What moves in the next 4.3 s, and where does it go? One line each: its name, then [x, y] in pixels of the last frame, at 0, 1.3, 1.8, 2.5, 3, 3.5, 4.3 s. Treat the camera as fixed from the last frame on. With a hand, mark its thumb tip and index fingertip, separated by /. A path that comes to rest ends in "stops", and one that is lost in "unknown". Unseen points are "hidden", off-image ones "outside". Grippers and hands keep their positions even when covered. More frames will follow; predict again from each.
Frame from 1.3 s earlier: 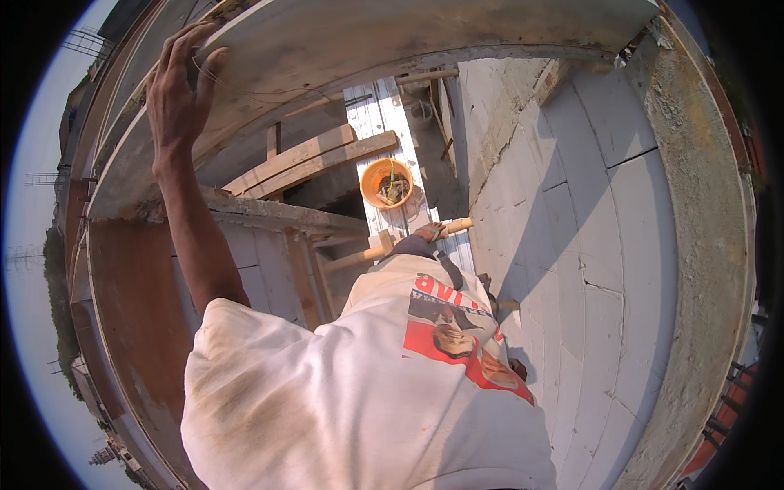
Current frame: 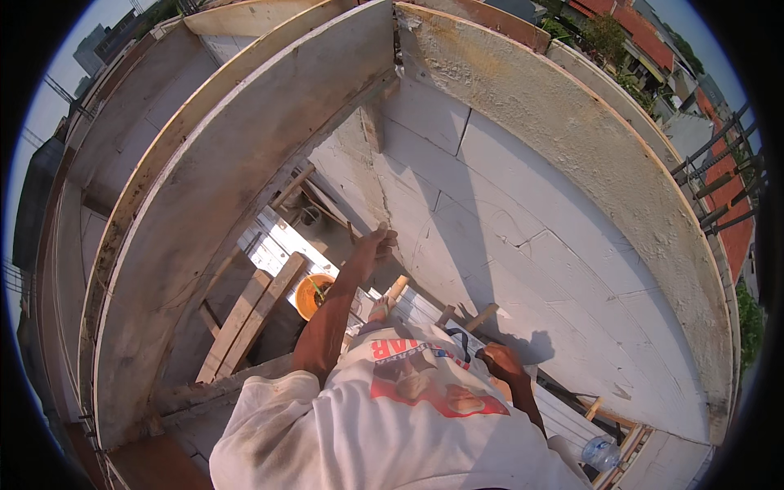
thin metal tie wire: hidden [470, 266] [426, 245] [430, 197] [435, 221] [418, 211] [359, 180]
left hand: [387, 231]/[394, 235] [298, 207]/[286, 210] [316, 249]/[291, 262] [263, 223]/[255, 214] [380, 299]/[383, 281] outside [220, 93]/[216, 103]
right hand: [480, 354]/[480, 354] [475, 270]/[474, 268] [442, 249]/[443, 250] [446, 200]/[444, 198] [445, 217]/[443, 214] [423, 211]/[419, 208] [379, 189]/[370, 188]

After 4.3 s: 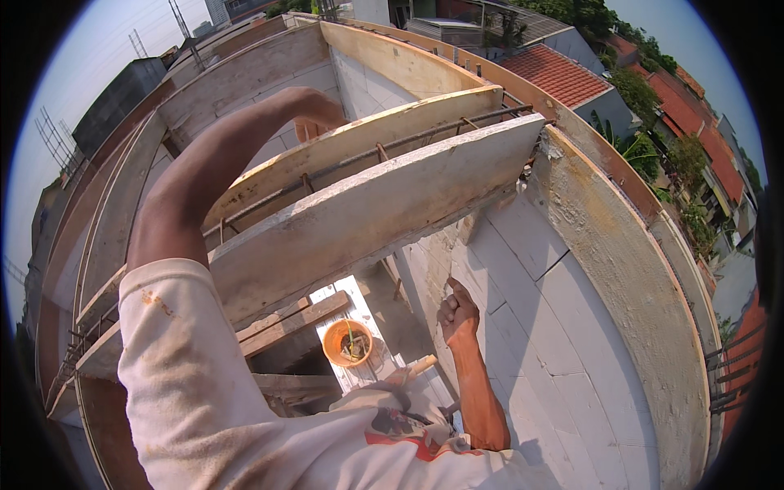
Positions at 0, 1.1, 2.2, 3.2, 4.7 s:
thin metal tie wire: [446, 274] [399, 266] [432, 354] [366, 189] [346, 175]
left hand: [349, 131]/[339, 136] [331, 90]/[335, 94] [310, 120]/[343, 119] [330, 161]/[344, 155] [359, 203]/[317, 125]
right hand: [458, 286]/[450, 280] [407, 268]/[401, 262] [449, 350]/[445, 341] [371, 132]/[378, 130] [358, 185]/[369, 173]

